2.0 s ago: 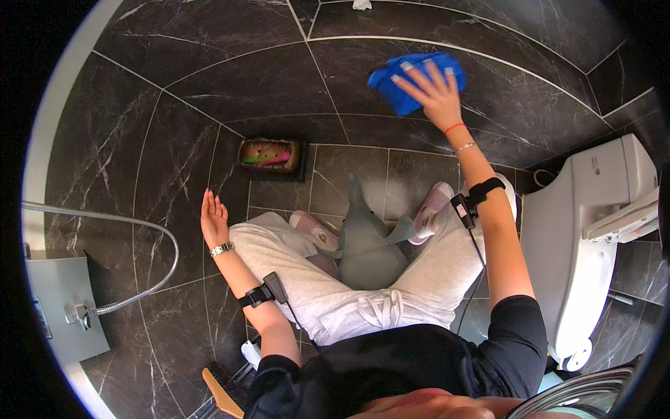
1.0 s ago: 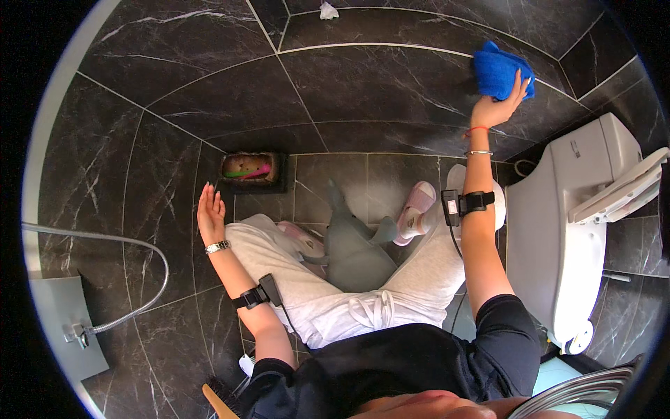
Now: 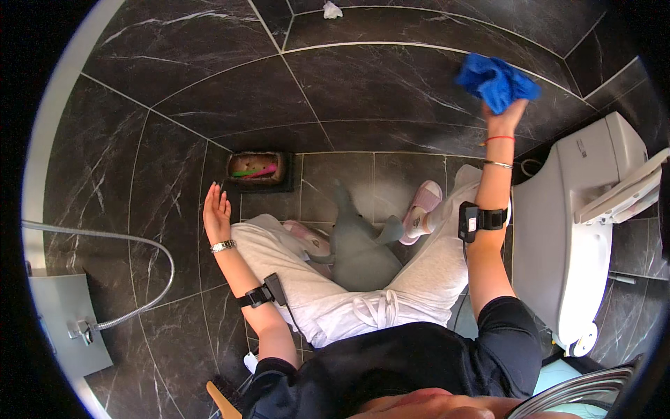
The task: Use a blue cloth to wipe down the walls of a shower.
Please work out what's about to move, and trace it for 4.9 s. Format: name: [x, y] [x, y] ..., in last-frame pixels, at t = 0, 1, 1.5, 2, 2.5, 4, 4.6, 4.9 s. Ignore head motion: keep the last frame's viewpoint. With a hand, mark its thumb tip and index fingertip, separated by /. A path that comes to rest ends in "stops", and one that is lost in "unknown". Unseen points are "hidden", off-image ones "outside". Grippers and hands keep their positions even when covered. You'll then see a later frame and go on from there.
blue cloth: [496, 83] [436, 62] [447, 116] [475, 71] [410, 113] [431, 127] [445, 72] [422, 110]
left hand: [210, 191]/[213, 181] [247, 182]/[246, 178] [256, 182]/[254, 174] [318, 176]/[320, 163] [335, 175]/[340, 159] [196, 211]/[195, 198] stops
right hand: [525, 81]/[508, 67] [458, 52]/[439, 45] [443, 101]/[457, 109] [484, 61]/[489, 74] [409, 97]/[429, 108] [426, 115]/[437, 119] [465, 61]/[458, 64] [415, 101]/[422, 102]

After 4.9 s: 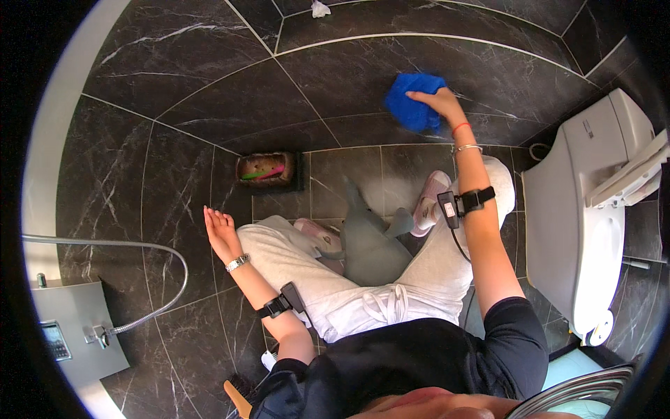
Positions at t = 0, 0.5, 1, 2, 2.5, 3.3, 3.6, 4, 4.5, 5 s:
blue cloth: [415, 102] [394, 76] [385, 114] [405, 121] [434, 70] [414, 88] [437, 88] [419, 133] [441, 74] [431, 112]
right hand: [407, 94]/[414, 94] [403, 72]/[417, 80] [386, 117]/[403, 110] [406, 107]/[403, 108] [443, 52]/[429, 54] [433, 65]/[426, 72] [447, 68]/[443, 71] [421, 106]/[417, 118] [451, 53]/[445, 60] [436, 98]/[445, 106]

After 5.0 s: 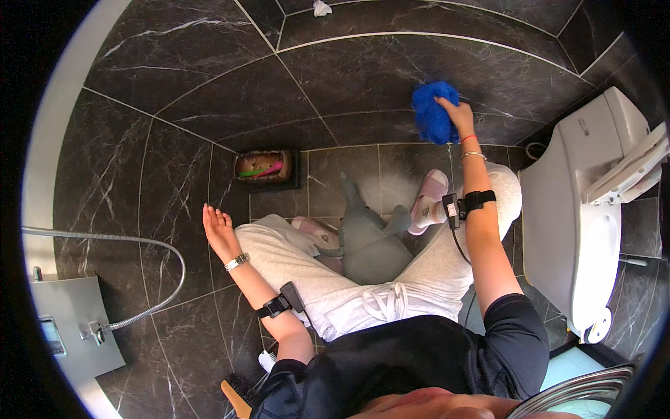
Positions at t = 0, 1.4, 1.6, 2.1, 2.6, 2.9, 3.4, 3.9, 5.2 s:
blue cloth: [434, 111] [457, 120] [479, 82] [476, 110] [476, 105] [487, 85] [470, 127] [474, 87] [516, 72]
right hand: [439, 98]/[447, 106] [461, 112]/[473, 110] [488, 79]/[494, 81] [489, 96]/[496, 104] [490, 80]/[485, 84] [507, 73]/[502, 68] [469, 117]/[482, 119] [491, 68]/[479, 70] [534, 74]/[521, 66]

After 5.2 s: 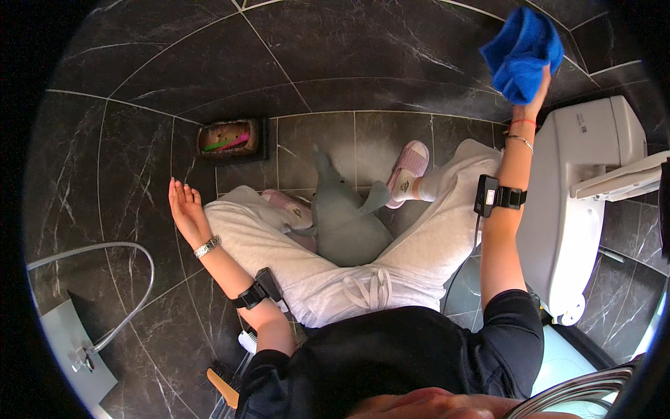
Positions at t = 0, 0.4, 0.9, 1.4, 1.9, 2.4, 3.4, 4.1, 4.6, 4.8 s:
blue cloth: [521, 54] [496, 79] [465, 83] [484, 78] [470, 82] [469, 83] [487, 86] [518, 79] [471, 102] [468, 93]
right hand: [542, 62]/[527, 50] [511, 71]/[507, 78] [488, 65]/[479, 67] [508, 67]/[496, 65] [485, 63]/[480, 71] [487, 69]/[484, 72] [510, 73]/[500, 70] [537, 78]/[532, 71] [483, 86]/[478, 90] [487, 77]/[480, 80]

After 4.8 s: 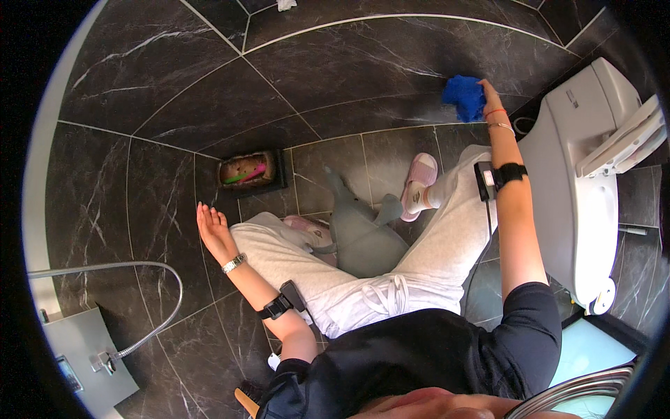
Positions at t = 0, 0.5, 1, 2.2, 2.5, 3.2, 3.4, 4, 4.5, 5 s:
blue cloth: [464, 96] [479, 78] [449, 100] [428, 84] [461, 44] [419, 112] [381, 96] [384, 100] [434, 49] [441, 101]
right hand: [478, 77]/[473, 81] [493, 64]/[485, 65] [455, 75]/[454, 82] [443, 67]/[439, 68] [482, 42]/[472, 39] [421, 89]/[420, 98] [393, 68]/[387, 76] [392, 75]/[394, 86] [462, 34]/[452, 34] [456, 77]/[455, 86]

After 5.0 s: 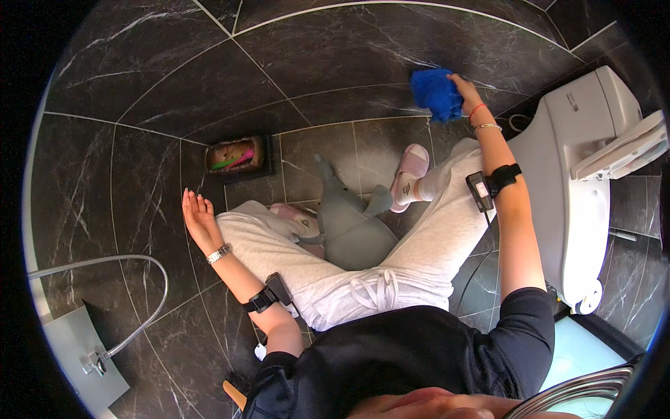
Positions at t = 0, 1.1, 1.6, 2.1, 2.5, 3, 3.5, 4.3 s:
blue cloth: [435, 93] [476, 95] [507, 35] [476, 89] [536, 46] [491, 92] [551, 67] [450, 20]
left hand: [188, 197]/[187, 184] [190, 199]/[190, 186] [194, 194]/[194, 181] [195, 193]/[194, 178] [192, 195]/[191, 181] [199, 185]/[199, 171] [190, 193]/[191, 179] [192, 193]/[192, 179]
right hand: [453, 70]/[451, 79] [486, 73]/[482, 79] [479, 30]/[521, 39] [493, 73]/[487, 79] [515, 44]/[541, 51] [527, 82]/[522, 89] [534, 57]/[542, 67] [431, 37]/[448, 16]

